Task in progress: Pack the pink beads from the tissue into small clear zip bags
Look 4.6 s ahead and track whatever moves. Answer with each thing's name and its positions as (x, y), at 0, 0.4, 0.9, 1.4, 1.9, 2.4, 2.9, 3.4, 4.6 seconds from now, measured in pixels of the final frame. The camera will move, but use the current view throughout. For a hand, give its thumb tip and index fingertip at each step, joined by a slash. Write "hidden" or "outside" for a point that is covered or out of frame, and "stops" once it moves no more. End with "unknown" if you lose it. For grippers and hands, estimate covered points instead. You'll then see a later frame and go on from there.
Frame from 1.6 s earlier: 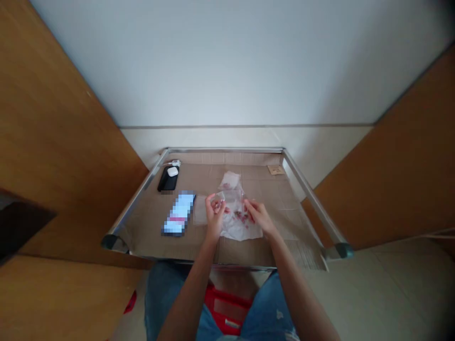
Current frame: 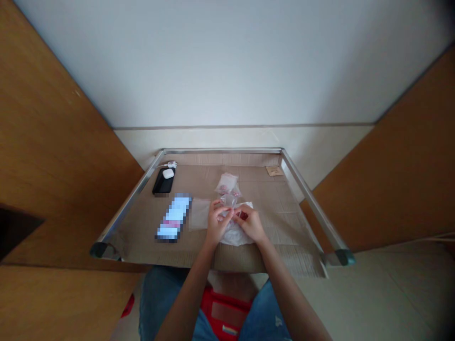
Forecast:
small clear zip bag: (229, 203) (229, 203) (230, 203) (230, 204) (229, 206) (230, 205) (229, 204) (229, 202) (239, 206)
left hand: (233, 212)/(232, 210) (233, 211)/(231, 210) (231, 211)/(232, 212) (228, 213)/(229, 214) (226, 211)/(228, 212) (223, 210)/(225, 211) (225, 211)/(227, 212) (228, 213)/(229, 211) (235, 218)/(231, 205)
right hand: (232, 214)/(232, 216) (233, 212)/(231, 213) (235, 211)/(233, 215) (238, 212)/(239, 215) (236, 212)/(237, 210) (238, 208)/(241, 214) (237, 212)/(231, 210) (234, 205)/(233, 203) (250, 200)/(245, 202)

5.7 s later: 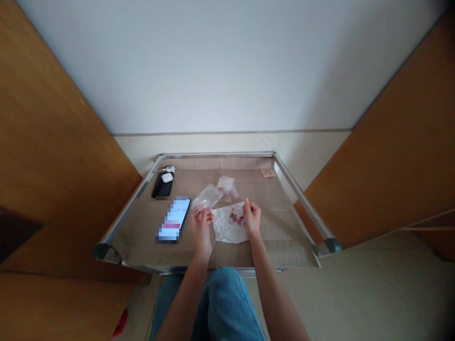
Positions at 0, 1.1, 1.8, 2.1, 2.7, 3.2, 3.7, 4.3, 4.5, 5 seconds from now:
small clear zip bag: (207, 199) (210, 212) (228, 214) (229, 210) (201, 211) (204, 210) hidden hidden hidden hidden
left hand: (207, 209)/(203, 207) (212, 220)/(210, 219) (224, 210)/(226, 210) (227, 203)/(230, 202) (194, 212)/(194, 208) (211, 220)/(212, 208) (213, 215)/(209, 203) (214, 209)/(207, 196) (215, 209)/(210, 200) (215, 207)/(210, 195)
right hand: (247, 200)/(247, 213) (235, 204)/(232, 208) (245, 201)/(237, 206) (245, 201)/(237, 206) (237, 202)/(234, 208) (224, 219)/(223, 207) (221, 219)/(223, 207) (227, 208)/(230, 199) (230, 192)/(233, 195) (230, 189)/(231, 193)

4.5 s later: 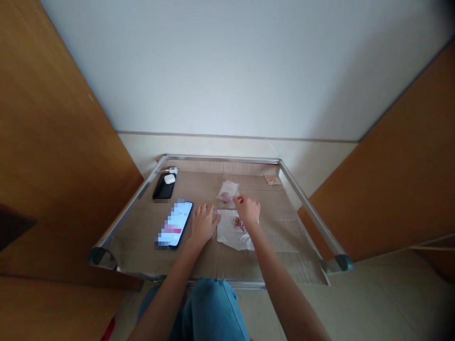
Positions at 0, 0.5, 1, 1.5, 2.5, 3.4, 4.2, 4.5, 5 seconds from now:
small clear zip bag: (229, 195) (229, 192) (234, 232) (231, 222) (235, 208) (229, 214) (229, 225) (230, 221) (230, 221)
left hand: (218, 215)/(213, 205) (219, 213)/(214, 200) (224, 228)/(224, 224) (222, 218)/(221, 218) (236, 217)/(236, 220) (220, 215)/(222, 211) (224, 219)/(222, 219) (221, 220)/(219, 213) (227, 225)/(222, 216)
right hand: (235, 198)/(238, 202) (236, 195)/(236, 199) (246, 231)/(246, 236) (242, 211)/(244, 211) (238, 215)/(235, 220) (240, 214)/(235, 213) (242, 220)/(235, 224) (242, 217)/(242, 224) (240, 219)/(243, 227)

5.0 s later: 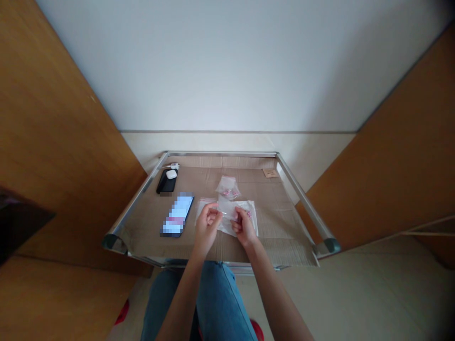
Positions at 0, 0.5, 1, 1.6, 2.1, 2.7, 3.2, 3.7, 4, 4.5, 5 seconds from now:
small clear zip bag: (227, 210) (213, 201) (206, 210) stops
left hand: (223, 213)/(219, 206) (211, 206)/(210, 200) (225, 232)/(215, 220) (219, 208)/(213, 194) (213, 207)/(210, 200) (211, 206)/(208, 199) (216, 202)/(209, 194) (216, 205)/(213, 193) (218, 199)/(215, 189) (226, 192)/(228, 194) (222, 188)/(225, 187)
right hand: (237, 208)/(239, 216) (240, 198)/(244, 209) (234, 206)/(235, 208) (234, 206)/(235, 208) (234, 206)/(235, 205) (235, 204)/(236, 204) (236, 204)/(236, 204) (236, 204)/(236, 204) (237, 203)/(237, 203) (240, 201)/(239, 202) (248, 196)/(244, 196)

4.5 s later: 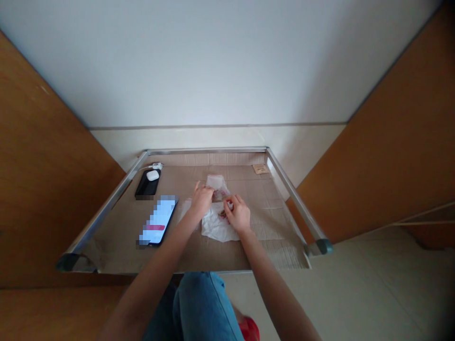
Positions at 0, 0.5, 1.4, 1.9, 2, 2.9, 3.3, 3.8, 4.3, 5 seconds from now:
small clear zip bag: (217, 189) (217, 198) (214, 203) (215, 204) (215, 203) (216, 199) (219, 201) (218, 201) (218, 197) (223, 199)
left hand: (212, 192)/(215, 195) (205, 190)/(209, 188) (220, 205)/(219, 205) (220, 205)/(219, 205) (221, 206)/(220, 205) (219, 207)/(221, 206) (216, 207)/(218, 209) (216, 205)/(218, 207) (217, 205)/(219, 202) (219, 207)/(209, 196)
right hand: (226, 202)/(226, 203) (235, 196)/(231, 196) (222, 207)/(223, 208) (222, 208)/(221, 209) (221, 208)/(221, 209) (221, 205)/(222, 208) (230, 201)/(230, 203) (227, 206)/(221, 205) (221, 204)/(222, 203) (237, 193)/(230, 192)

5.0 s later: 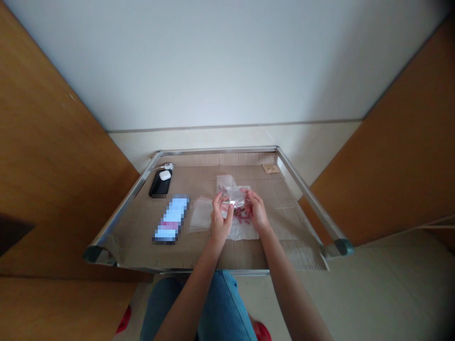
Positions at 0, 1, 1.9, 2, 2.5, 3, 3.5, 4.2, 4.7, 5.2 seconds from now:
small clear zip bag: (235, 197) (236, 201) (231, 204) (228, 194) (204, 205) hidden hidden hidden hidden hidden
left hand: (231, 205)/(222, 194) (230, 208)/(233, 201) (223, 203)/(222, 203) (221, 204)/(220, 205) (209, 217)/(212, 216) (216, 205)/(210, 195) (211, 203)/(208, 199) (213, 206)/(209, 193) (215, 197)/(216, 191) (222, 191)/(223, 191)
right hand: (249, 191)/(241, 191) (247, 192)/(246, 202) (244, 193)/(248, 204) (242, 194)/(245, 205) (233, 202)/(236, 209) (232, 204)/(234, 210) (232, 204)/(233, 207) (231, 224)/(228, 222) (231, 232)/(230, 228) (233, 229)/(233, 227)

